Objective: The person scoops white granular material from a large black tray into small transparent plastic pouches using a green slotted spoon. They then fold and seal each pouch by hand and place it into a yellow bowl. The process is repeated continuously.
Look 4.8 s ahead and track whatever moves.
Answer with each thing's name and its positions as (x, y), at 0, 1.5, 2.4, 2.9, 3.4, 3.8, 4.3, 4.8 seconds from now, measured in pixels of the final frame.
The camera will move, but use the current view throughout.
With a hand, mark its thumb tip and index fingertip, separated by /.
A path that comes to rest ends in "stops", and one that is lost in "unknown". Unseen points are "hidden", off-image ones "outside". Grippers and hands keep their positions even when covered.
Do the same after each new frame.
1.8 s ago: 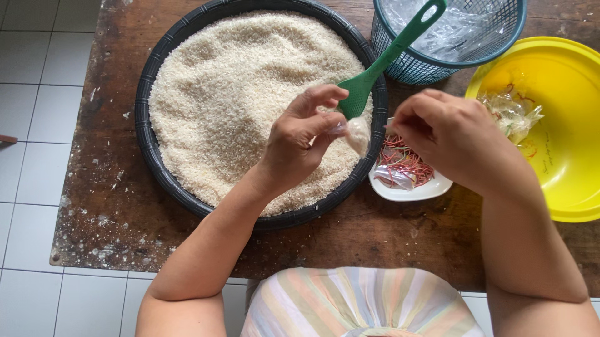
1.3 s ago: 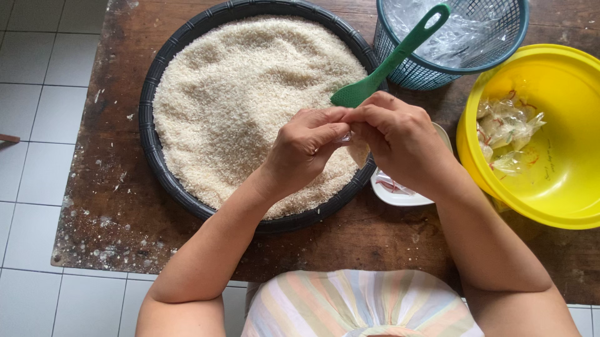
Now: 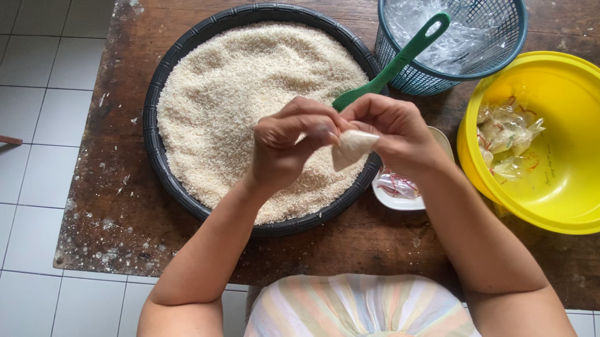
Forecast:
small rice-filled plastic pouch: (350, 147) (349, 142) (341, 141) (334, 144) (339, 143) (338, 143) (333, 140) (338, 138)
left hand: (336, 139)/(337, 141) (342, 137)/(343, 130) (332, 129)/(338, 125) (333, 126)/(328, 115) (333, 126)/(337, 124) (330, 123)/(332, 121) (328, 124)/(332, 120) (329, 120)/(333, 114)
right hand: (352, 132)/(342, 125) (355, 129)/(356, 121) (344, 123)/(341, 109) (343, 129)/(354, 98) (346, 129)/(347, 110) (341, 126)/(346, 118) (337, 129)/(349, 119) (333, 130)/(353, 124)

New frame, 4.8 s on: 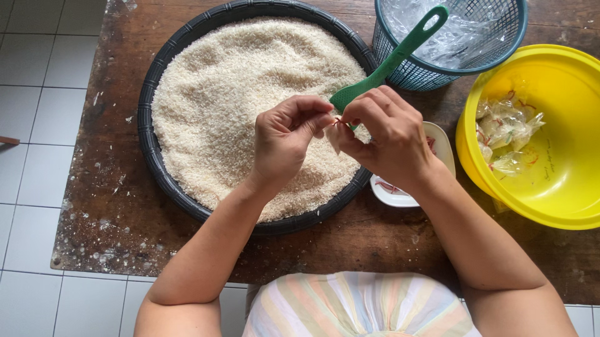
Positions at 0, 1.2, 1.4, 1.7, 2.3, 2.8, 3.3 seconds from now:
small rice-filled plastic pouch: (336, 136) (326, 129) (331, 136) (366, 121) (516, 153) (506, 161) (507, 163)
left hand: (326, 117)/(331, 110) (327, 115)/(328, 111) (332, 121)/(334, 118) (355, 144)/(353, 103) (355, 146)/(356, 125) (355, 146)/(355, 131) (349, 135)/(349, 123)
right hand: (330, 126)/(351, 120) (329, 135)/(343, 118) (330, 139)/(344, 116) (365, 135)/(367, 99) (516, 157)/(520, 138) (502, 168)/(508, 152) (506, 31)/(513, 18)

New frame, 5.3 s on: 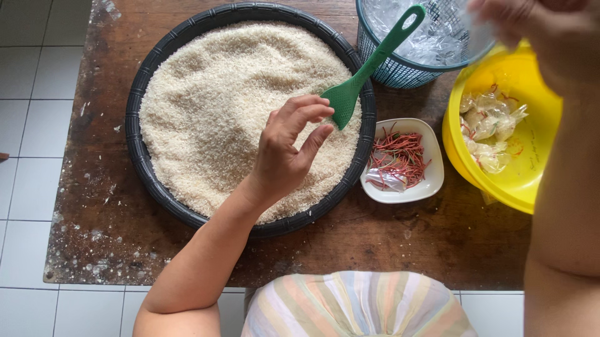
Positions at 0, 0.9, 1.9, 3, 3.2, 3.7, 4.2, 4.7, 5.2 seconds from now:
clear open plastic pouch: (479, 31) (320, 98) (321, 130) (321, 117) (321, 118) (315, 115) (320, 119) stops
green plastic spoon: (369, 67) (369, 67) (369, 67) (367, 70) (370, 76) (379, 80) (436, 53) (432, 55) (431, 67)
left hand: (331, 130)/(331, 119) (327, 127)/(322, 127) (318, 124)/(318, 130) (314, 118)/(310, 129) stops
right hand: (485, 14)/(479, 17) (332, 121)/(328, 90) (336, 134)/(330, 128) (370, 66)/(405, 24) (373, 61)/(371, 58) (387, 55)/(381, 62) (481, 30)/(464, 36) (481, 38)/(464, 43) (456, 62)/(450, 60)

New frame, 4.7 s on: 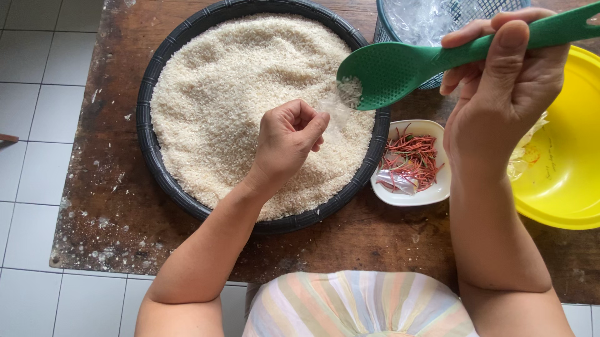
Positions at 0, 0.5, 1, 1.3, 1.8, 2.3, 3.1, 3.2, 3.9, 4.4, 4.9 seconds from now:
green plastic spoon: (459, 54) (461, 66) (399, 74) (438, 54) (456, 57) (427, 43) (391, 72) (412, 62) (459, 46) (426, 61) (423, 62)
right hand: (514, 37)/(493, 43) (488, 62)/(479, 60) (411, 48)/(406, 57) (474, 21)/(461, 33) (504, 44)/(486, 47) (428, 39)/(423, 39) (402, 55)/(398, 58) (423, 43)/(417, 48) (514, 24)/(491, 36) (437, 43)/(428, 48) (450, 30)/(440, 39)

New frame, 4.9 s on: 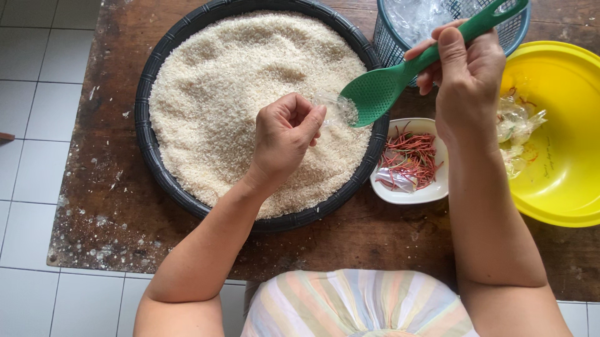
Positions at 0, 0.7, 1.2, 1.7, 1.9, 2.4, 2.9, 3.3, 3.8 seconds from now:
green plastic spoon: (424, 61) (458, 50) (430, 59) (425, 61) (443, 54) (457, 53) (408, 72) (422, 65) (466, 48)
right hand: (451, 29)/(441, 38) (504, 37)/(485, 39) (440, 39)/(430, 47) (449, 28)/(438, 37) (485, 15)/(471, 30) (497, 44)/(479, 46) (413, 50)/(405, 57) (445, 33)/(436, 43) (522, 30)/(501, 33)

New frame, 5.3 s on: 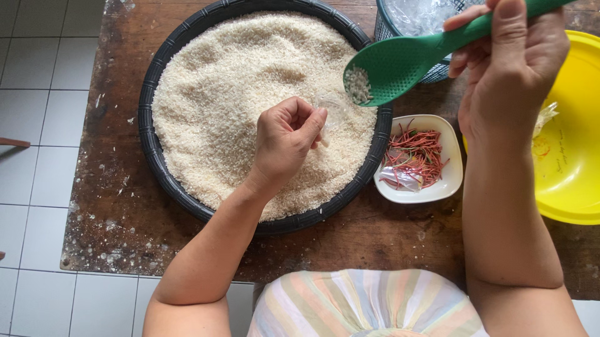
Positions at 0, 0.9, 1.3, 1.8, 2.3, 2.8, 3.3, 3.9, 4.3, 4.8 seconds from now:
green plastic spoon: (453, 40) (384, 76) (424, 58) (455, 46) (416, 60) (418, 58) (457, 41) (399, 65) (417, 57) (454, 42)
right hand: (510, 9)/(487, 22) (386, 57)/(383, 61) (452, 23)/(442, 32) (505, 39)/(485, 36) (427, 35)/(418, 44) (433, 28)/(424, 38) (508, 29)/(486, 28) (404, 45)/(397, 50) (437, 26)/(428, 33) (501, 30)/(480, 34)

